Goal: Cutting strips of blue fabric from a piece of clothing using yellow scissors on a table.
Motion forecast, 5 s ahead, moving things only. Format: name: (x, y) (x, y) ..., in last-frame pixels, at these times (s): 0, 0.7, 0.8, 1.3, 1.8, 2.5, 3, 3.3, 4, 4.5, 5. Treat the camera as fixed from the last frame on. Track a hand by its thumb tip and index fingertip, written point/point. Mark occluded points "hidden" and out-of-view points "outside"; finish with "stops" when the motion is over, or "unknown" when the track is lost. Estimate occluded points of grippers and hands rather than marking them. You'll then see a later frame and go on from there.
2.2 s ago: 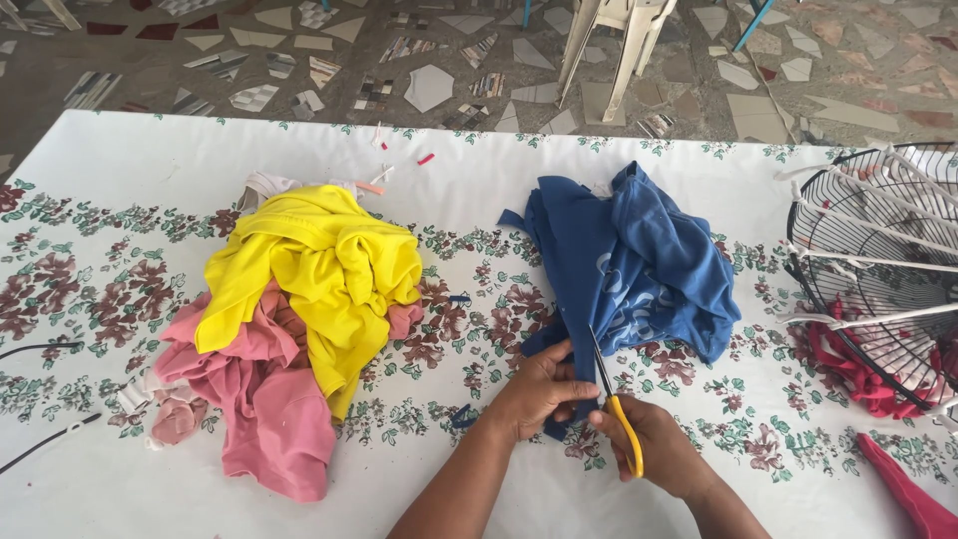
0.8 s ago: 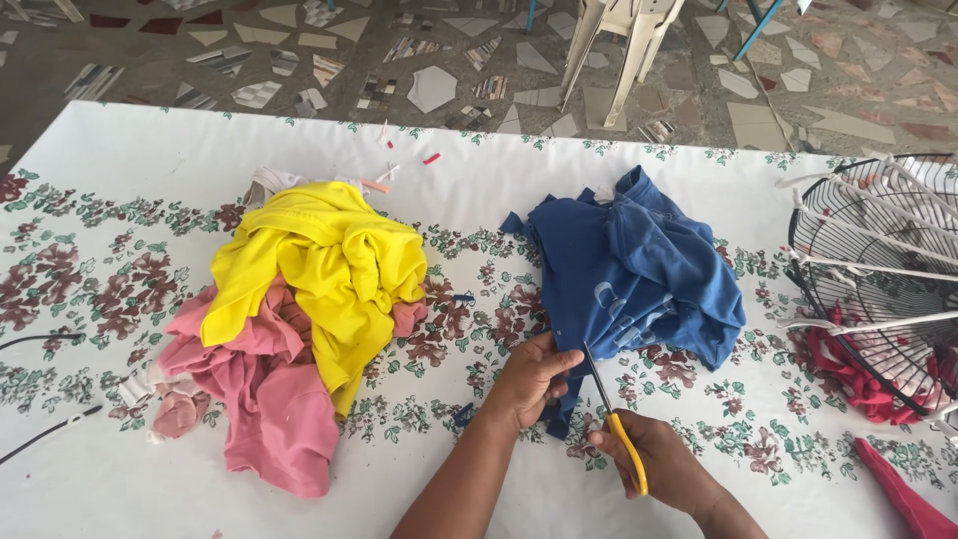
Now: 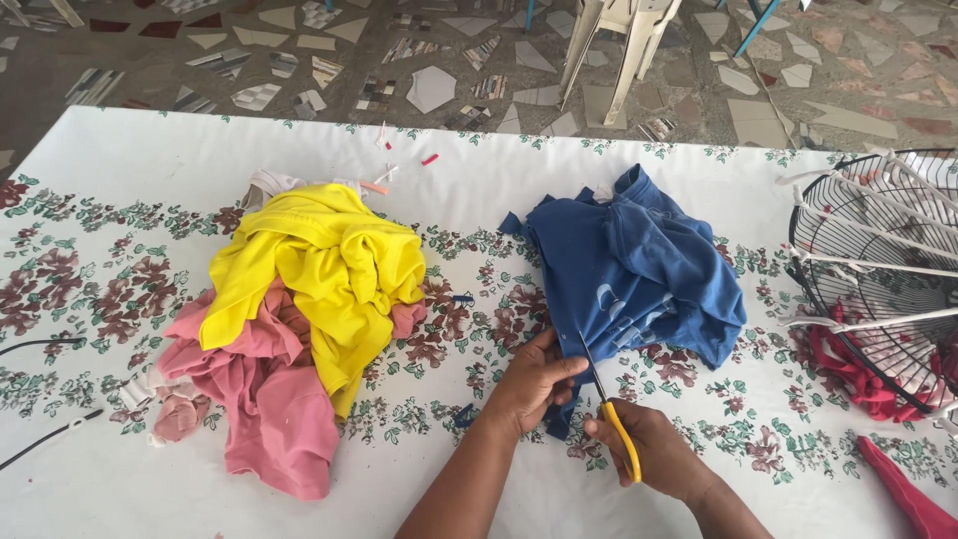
yellow-handled scissors: (608, 407) (604, 398) (605, 398) (601, 390) (597, 392) (596, 389) (593, 376) (592, 363) (591, 369) (591, 368) (589, 361)
left hand: (582, 366)/(583, 341) (580, 361)/(581, 332) (578, 353)/(580, 325) (572, 342)/(576, 324) (571, 343)/(574, 319) (568, 330)/(573, 312) (570, 347)/(569, 305) (578, 338)/(583, 324) (569, 325)/(570, 306) (569, 326)/(571, 314) (567, 322)/(569, 314)
right hand: (589, 421)/(600, 448) (584, 412)/(601, 439) (586, 412)/(601, 438) (582, 404)/(595, 425) (578, 407)/(591, 430) (576, 405)/(592, 426) (577, 386)/(579, 407) (574, 373)/(584, 400) (572, 385)/(584, 406) (573, 382)/(580, 401) (570, 373)/(582, 398)

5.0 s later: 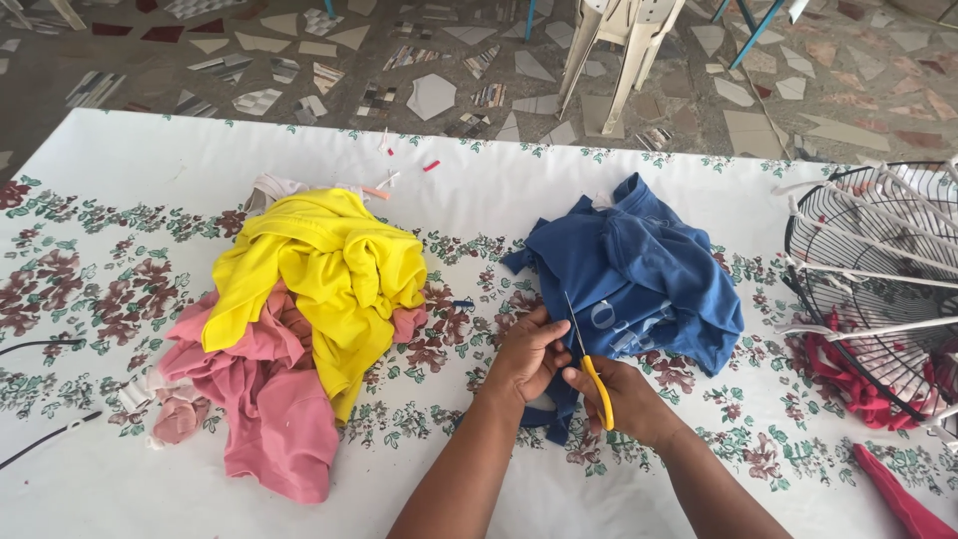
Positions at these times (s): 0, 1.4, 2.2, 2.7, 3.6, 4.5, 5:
left hand: (565, 324)/(567, 316) (552, 312)/(552, 282) (555, 317)/(553, 279) (553, 318)/(545, 281) (548, 304)/(549, 301) (540, 313)/(542, 313) (543, 320)/(541, 323)
right hand: (569, 375)/(579, 399) (565, 368)/(579, 395) (566, 366)/(576, 393) (564, 368)/(576, 396) (557, 369)/(570, 396) (556, 366)/(571, 392) (558, 360)/(566, 385)

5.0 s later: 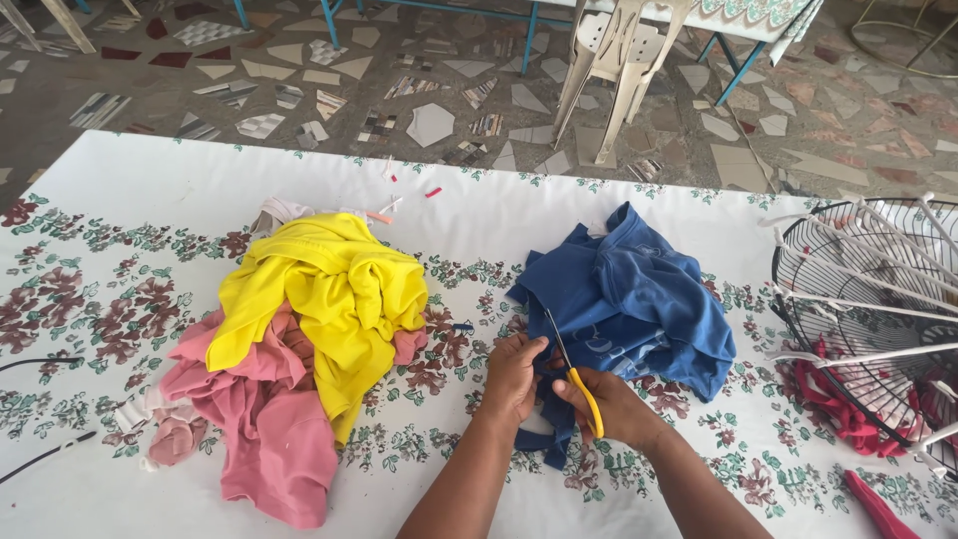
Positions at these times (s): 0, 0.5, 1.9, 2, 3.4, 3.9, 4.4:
yellow-handled scissors: (573, 374) (568, 371) (577, 360) (589, 363) (537, 314) (568, 336) (586, 365)
blue fabric strip: hidden hidden (513, 355) (507, 349) (523, 398) (523, 388) (542, 371)
left hand: (544, 342)/(541, 346) (538, 345)/(534, 348) (457, 300)/(473, 282) (436, 298)/(452, 284) (511, 369)/(508, 354) (511, 381)/(520, 365) (531, 385)/(533, 374)
right hand: (558, 383)/(566, 408) (553, 380)/(552, 392) (543, 390)/(546, 362) (558, 390)/(556, 369) (532, 341)/(551, 318) (535, 357)/(543, 335) (548, 386)/(554, 355)

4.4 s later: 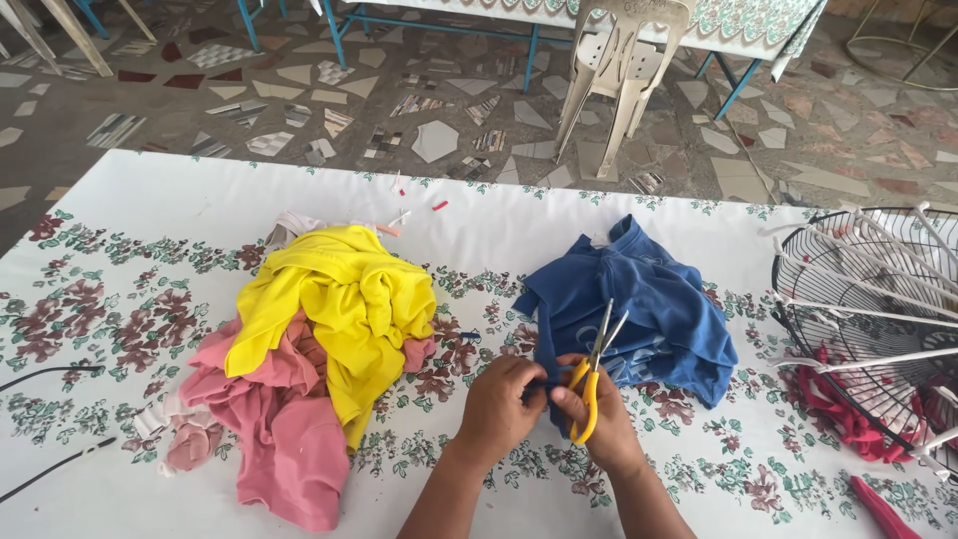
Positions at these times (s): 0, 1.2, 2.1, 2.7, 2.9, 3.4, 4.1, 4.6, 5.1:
yellow-handled scissors: (591, 371) (611, 385) (598, 408) (599, 407) (600, 408) (605, 409) (598, 407) stops
blue fabric strip: (548, 377) (537, 393) (534, 390) (537, 400) (538, 401) (540, 403) (541, 412) stops
left hand: (538, 392)/(540, 380) (551, 409)/(544, 391) (540, 380)/(538, 366) (548, 388)/(543, 375) (549, 390)/(544, 376) (551, 392)/(547, 381) (554, 400)/(550, 390) stops
right hand: (554, 393)/(560, 362) (564, 406)/(573, 376) (589, 441)/(569, 400) (590, 451)/(571, 402) (591, 453)/(573, 404) (597, 454)/(580, 415) (593, 458)/(577, 420) (592, 460)/(582, 413) (593, 457)/(589, 434)

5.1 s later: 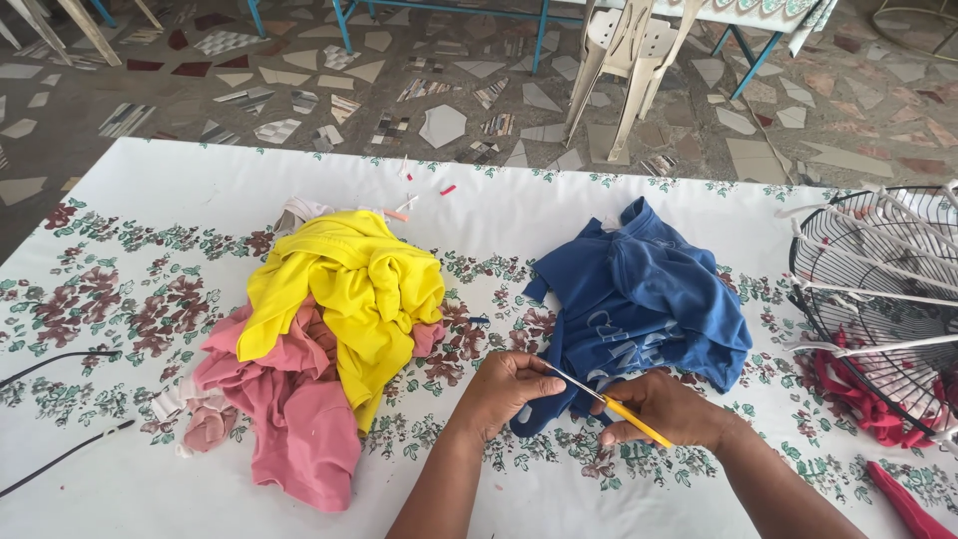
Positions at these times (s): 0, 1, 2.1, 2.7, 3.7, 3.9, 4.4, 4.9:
yellow-handled scissors: (606, 401) (589, 372) (579, 361) (659, 332) (615, 354) (610, 358) (622, 354) (625, 350)
blue fabric strip: (546, 403) (533, 369) (523, 358) (531, 363) (498, 337) (492, 333) stops
left hand: (558, 391)/(555, 381) (506, 352)/(521, 349) (507, 350)/(514, 358) (483, 355)/(466, 324) (569, 374)/(572, 367) (570, 368)/(560, 376) (574, 375)/(568, 371) (570, 374)/(571, 367)
right hand: (599, 443)/(595, 420) (558, 389)/(564, 339) (569, 368)/(576, 342) (618, 353)/(618, 328) (583, 376)/(583, 335) (581, 378)/(577, 338) (591, 372)/(590, 328) (588, 371)/(589, 338)

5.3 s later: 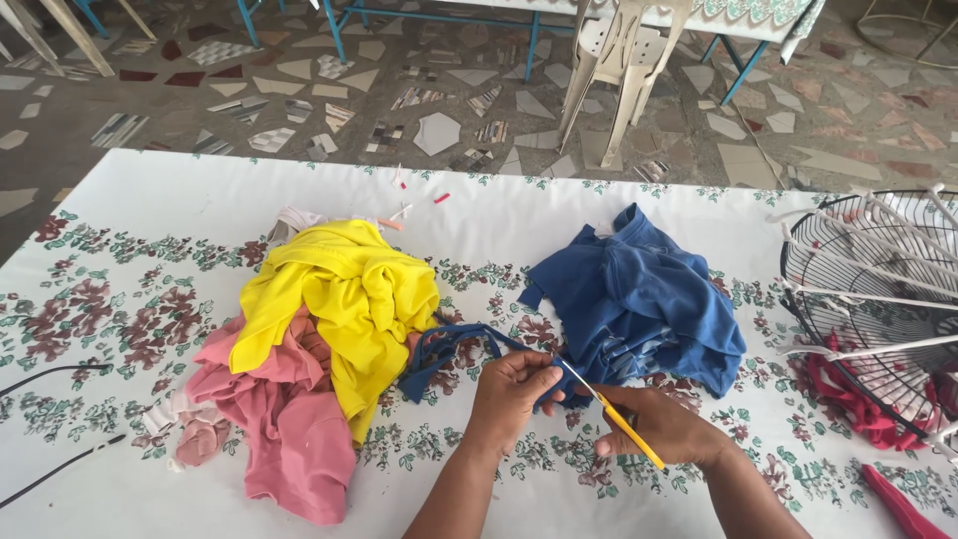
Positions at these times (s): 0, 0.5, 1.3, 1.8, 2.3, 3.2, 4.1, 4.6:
yellow-handled scissors: (608, 409) (610, 412) (610, 412) (600, 407) (596, 408) (664, 354) (641, 367) (663, 372)
blue fabric strip: (485, 338) (484, 339) (484, 339) (481, 338) (483, 337) (511, 362) (540, 370) (533, 360)
left hand: (558, 375)/(557, 369) (565, 381)/(556, 373) (561, 386)/(557, 380) (558, 380)/(559, 380) (556, 379)/(555, 378) (362, 318)/(366, 319) (494, 353)/(499, 359) (417, 322)/(429, 310)
right hand: (593, 447)/(581, 393) (596, 451)/(583, 407) (599, 457)/(589, 423) (587, 455)/(583, 404) (582, 445)/(579, 428) (634, 367)/(627, 355) (609, 391)/(606, 368) (629, 394)/(627, 379)

